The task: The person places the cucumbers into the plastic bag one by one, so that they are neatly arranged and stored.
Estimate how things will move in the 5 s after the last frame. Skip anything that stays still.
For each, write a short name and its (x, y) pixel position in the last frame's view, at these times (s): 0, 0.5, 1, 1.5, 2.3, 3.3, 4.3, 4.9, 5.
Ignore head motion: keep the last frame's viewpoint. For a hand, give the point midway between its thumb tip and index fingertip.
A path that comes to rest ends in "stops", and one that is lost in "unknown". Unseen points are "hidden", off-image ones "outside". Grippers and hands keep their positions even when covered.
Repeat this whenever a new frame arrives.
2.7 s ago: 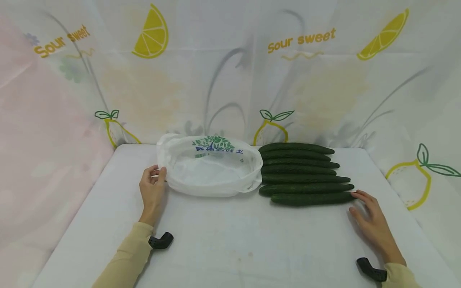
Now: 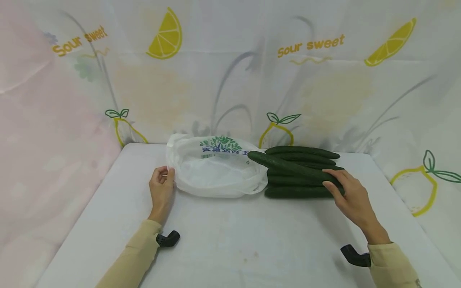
dark green cucumber: (297, 169) (281, 166) (274, 162) (267, 161) (258, 159) (240, 155) (224, 156) (221, 156) (220, 156)
right hand: (322, 178) (306, 174) (298, 169) (290, 167) (277, 161) (253, 155) (233, 153) (229, 154) (228, 155)

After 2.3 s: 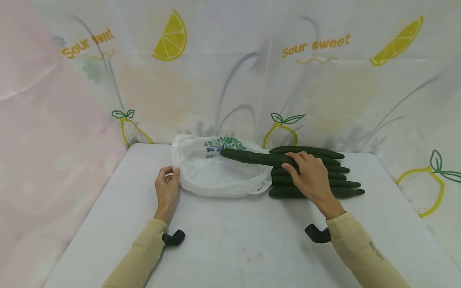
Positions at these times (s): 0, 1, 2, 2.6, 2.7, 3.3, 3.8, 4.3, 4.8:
dark green cucumber: (262, 159) (245, 155) (229, 156) (226, 156) stops
right hand: (281, 161) (258, 155) (237, 154) (234, 154) (233, 155) (236, 157) stops

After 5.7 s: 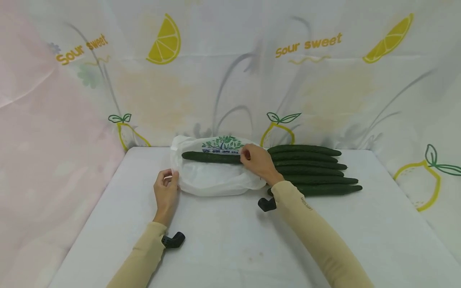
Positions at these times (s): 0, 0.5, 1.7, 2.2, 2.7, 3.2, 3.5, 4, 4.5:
right hand: (239, 156) (257, 151) (296, 162) (315, 168) (336, 177) (344, 184) (346, 185) (346, 191) (339, 194)

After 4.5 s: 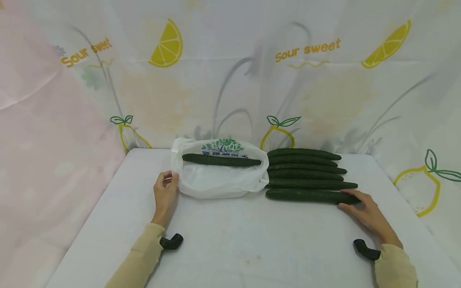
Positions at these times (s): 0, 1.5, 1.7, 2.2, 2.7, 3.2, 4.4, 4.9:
dark green cucumber: (313, 196) (318, 192) (319, 185) (316, 177) (307, 171) (297, 167) (268, 160) (257, 159)
right hand: (339, 198) (346, 194) (348, 191) (344, 183) (332, 177) (321, 169) (292, 164) (281, 162)

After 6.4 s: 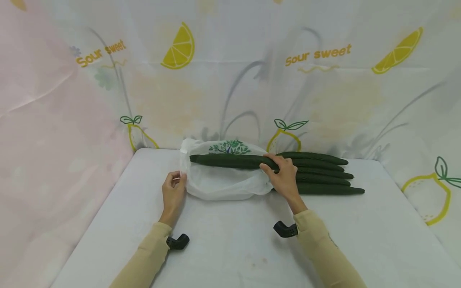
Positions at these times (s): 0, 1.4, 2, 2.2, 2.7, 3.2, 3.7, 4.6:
dark green cucumber: (238, 162) (223, 162) (222, 164) (222, 164) (224, 167) (225, 170) stops
right hand: (258, 160) (239, 159) (238, 160) (239, 161) (242, 165) (244, 172) stops

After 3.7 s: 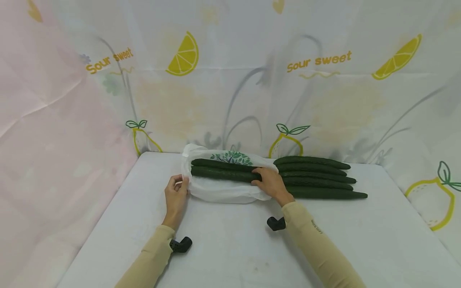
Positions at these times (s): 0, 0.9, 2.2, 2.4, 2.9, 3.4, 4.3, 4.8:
right hand: (247, 178) (248, 177) (254, 178) (256, 177) (280, 174) (304, 181) (332, 191) (346, 193)

